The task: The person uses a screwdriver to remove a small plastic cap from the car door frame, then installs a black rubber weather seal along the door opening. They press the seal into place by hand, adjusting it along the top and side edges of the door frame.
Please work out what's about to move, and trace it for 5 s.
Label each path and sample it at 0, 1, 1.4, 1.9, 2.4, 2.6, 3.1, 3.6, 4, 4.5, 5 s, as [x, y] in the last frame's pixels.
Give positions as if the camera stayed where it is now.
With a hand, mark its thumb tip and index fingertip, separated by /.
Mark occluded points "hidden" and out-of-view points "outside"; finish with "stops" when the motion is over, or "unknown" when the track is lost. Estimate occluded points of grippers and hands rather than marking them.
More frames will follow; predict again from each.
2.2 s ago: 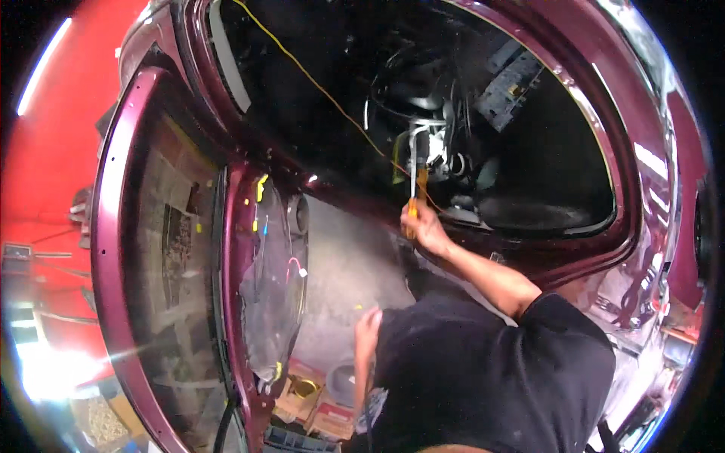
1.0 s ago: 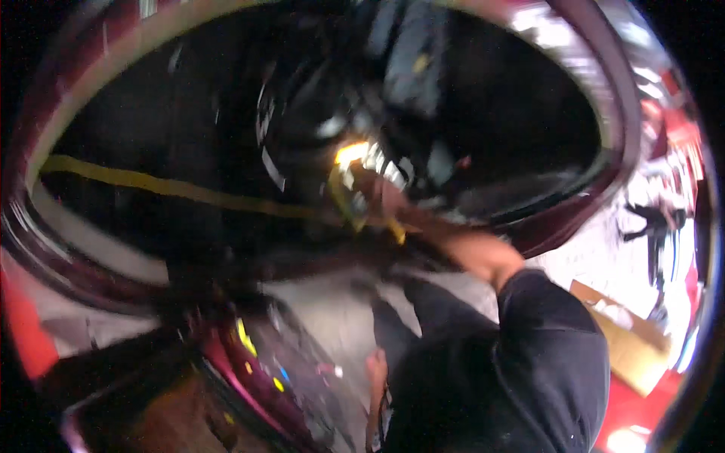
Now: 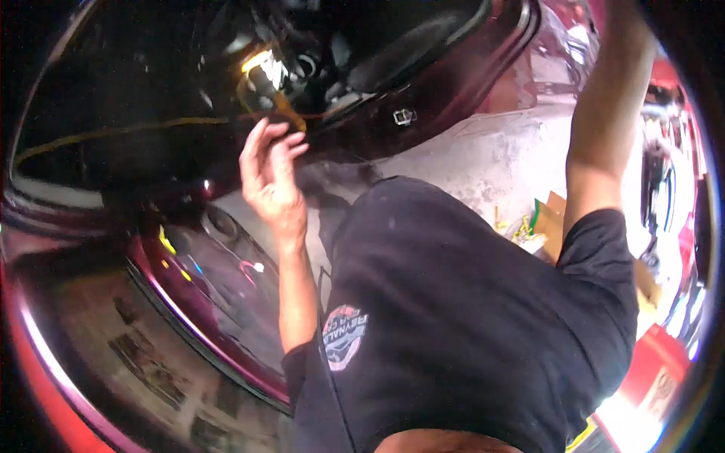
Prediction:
white cloth rag: outside [304, 203] [247, 182] [252, 165] [285, 189] [293, 180] [309, 111] [301, 42] [308, 52] stops
black rubber weather seal: [261, 25] [261, 25] [261, 25] [261, 25] [261, 25] [261, 25] [261, 25] [261, 25] [261, 25] outside outside
left hand: [274, 150]/[259, 127] [324, 202]/[324, 193] [269, 190]/[259, 194] [287, 166]/[274, 162] [301, 195]/[301, 189] [307, 190]/[316, 183] [326, 217]/[325, 213] [320, 220]/[321, 216] [307, 238]/[309, 235] [283, 202]/[287, 200] [268, 144]/[268, 133]
right hand: outside [355, 196]/[334, 184] [373, 166]/[363, 160] [370, 189]/[361, 187] [314, 199]/[306, 175] [313, 197]/[303, 175] [325, 127]/[320, 102] [277, 61]/[272, 47] [237, 71]/[236, 69] outside outside

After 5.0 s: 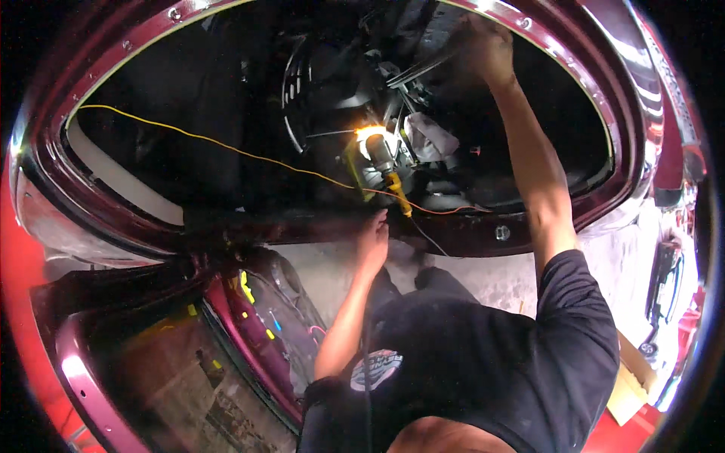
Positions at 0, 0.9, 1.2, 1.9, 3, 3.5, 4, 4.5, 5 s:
black rubber weather seal: [453, 51] [593, 209] [602, 252] [495, 298] [512, 295] [565, 331] [622, 355] [610, 260] [590, 219]
left hand: [386, 223]/[385, 211] [431, 87]/[456, 91] [518, 128]/[528, 138] [515, 307]/[512, 300] [523, 310]/[515, 296] [404, 304]/[407, 299] [490, 313]/[484, 294] [500, 304]/[503, 289] [511, 308]/[515, 288]
right hand: [473, 36]/[467, 25] [603, 369]/[600, 346] [632, 354]/[621, 331] [557, 287]/[549, 275] [514, 337]/[516, 290] [659, 302]/[656, 288] [689, 301]/[685, 287] [661, 248]/[659, 238] [631, 278]/[631, 254]

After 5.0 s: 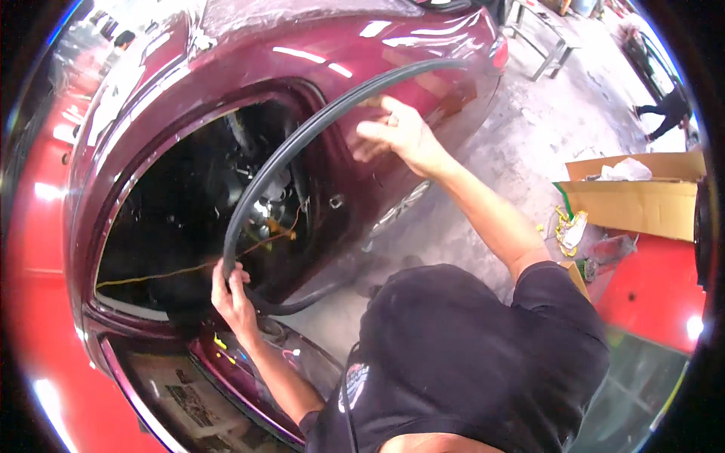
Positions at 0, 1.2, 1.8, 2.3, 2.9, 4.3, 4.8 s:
black rubber weather seal: [289, 147] [249, 303] [213, 273] [224, 196] [195, 256] [165, 297] [180, 304]
left hand: [235, 270]/[230, 257] [229, 279]/[226, 271] [236, 272]/[230, 269] [237, 314]/[236, 313] [190, 308]/[180, 306] [175, 316]/[166, 326] [184, 320]/[180, 322]
right hand: [365, 125]/[356, 107] [395, 119]/[382, 90] [271, 165]/[265, 142] [384, 196]/[354, 158] [267, 238]/[248, 225] [173, 284]/[163, 281] [177, 288]/[169, 293]

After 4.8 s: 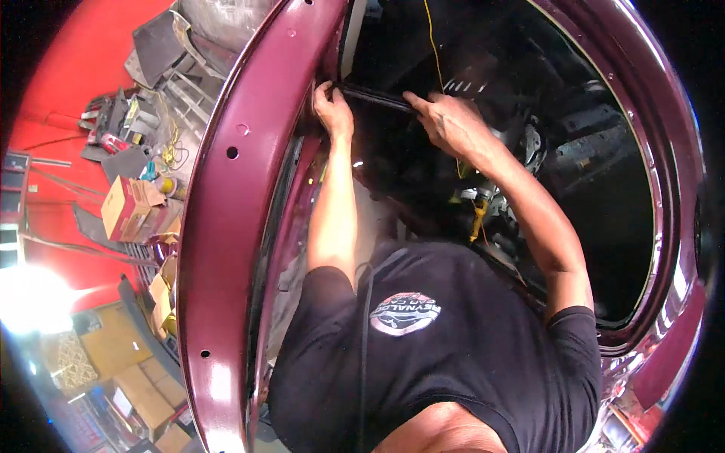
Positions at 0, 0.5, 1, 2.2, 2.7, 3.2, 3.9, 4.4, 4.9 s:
black rubber weather seal: [377, 97] [375, 96] [372, 90] [344, 80] [347, 72] [334, 58] [342, 35] [358, 23] [366, 51]
left hand: [336, 90]/[330, 82] [335, 92]/[331, 85] [341, 93]/[333, 85] [344, 92]/[332, 89] [341, 85]/[331, 89] [335, 77]/[326, 75] [334, 70]/[319, 59] [358, 36]/[310, 21] [341, 49]/[312, 31]
right hand: [425, 115]/[409, 94] [417, 115]/[406, 95] [419, 102]/[412, 93] [355, 63]/[352, 62] [368, 77]/[359, 59] [348, 51]/[352, 48] [362, 30]/[365, 31] [364, 33]/[367, 18] [388, 83]/[398, 56]

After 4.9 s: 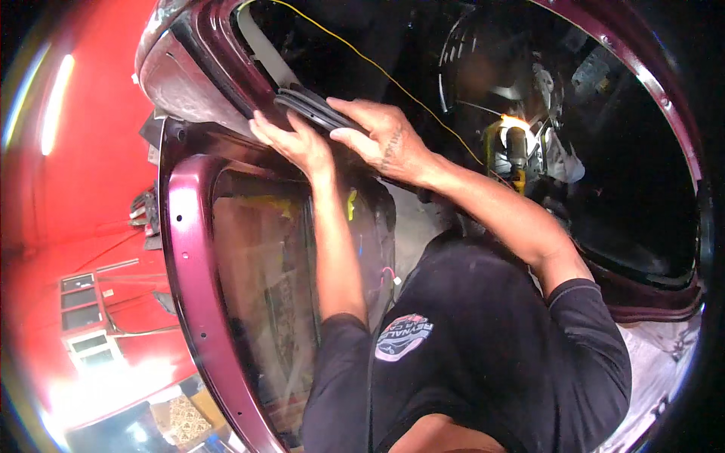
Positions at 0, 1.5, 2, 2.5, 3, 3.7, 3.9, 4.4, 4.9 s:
black rubber weather seal: [312, 108] [322, 98] [312, 69] [283, 45] [262, 16] [256, 11] [255, 14] [280, 15] [278, 13]
left hand: [294, 112]/[262, 110] [302, 93]/[313, 77] [290, 86]/[290, 95] [285, 89]/[279, 103] [270, 63]/[252, 73] [252, 22]/[235, 36] [249, 19]/[232, 37] [244, 24]/[228, 37] [241, 19]/[227, 27]
right hand: [339, 136]/[336, 101] [354, 128]/[356, 109] [367, 121]/[363, 80] [321, 78]/[320, 49] [293, 33]/[297, 13] [280, 27]/[287, 8] [275, 34]/[273, 2] [326, 62]/[321, 17] [322, 52]/[318, 11]

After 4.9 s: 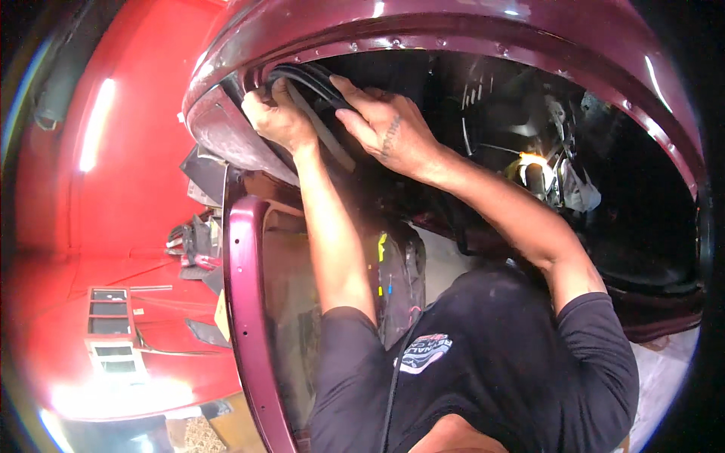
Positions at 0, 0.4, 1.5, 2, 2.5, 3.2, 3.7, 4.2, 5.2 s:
black rubber weather seal: [308, 78] [325, 81] [339, 138] [332, 161] [333, 154] [331, 131] [326, 100] [337, 98] [337, 76]
thin yellow wire: hidden hidden hidden hidden hidden [302, 77] [309, 77] [343, 88] hidden
left hand: [278, 81]/[266, 86] [301, 72]/[324, 64] [294, 97]/[309, 89] [278, 119]/[294, 110] [288, 117]/[303, 104] [305, 116]/[314, 102] [316, 96]/[319, 83] [301, 85]/[310, 72] [277, 81]/[290, 65]
right hand: [345, 114]/[339, 78] [346, 102]/[342, 77] [299, 64]/[306, 72] [278, 74]/[268, 70] [276, 68]/[272, 64] [288, 76]/[286, 77] [337, 92]/[323, 77] [363, 132]/[357, 90] [402, 118]/[388, 84]

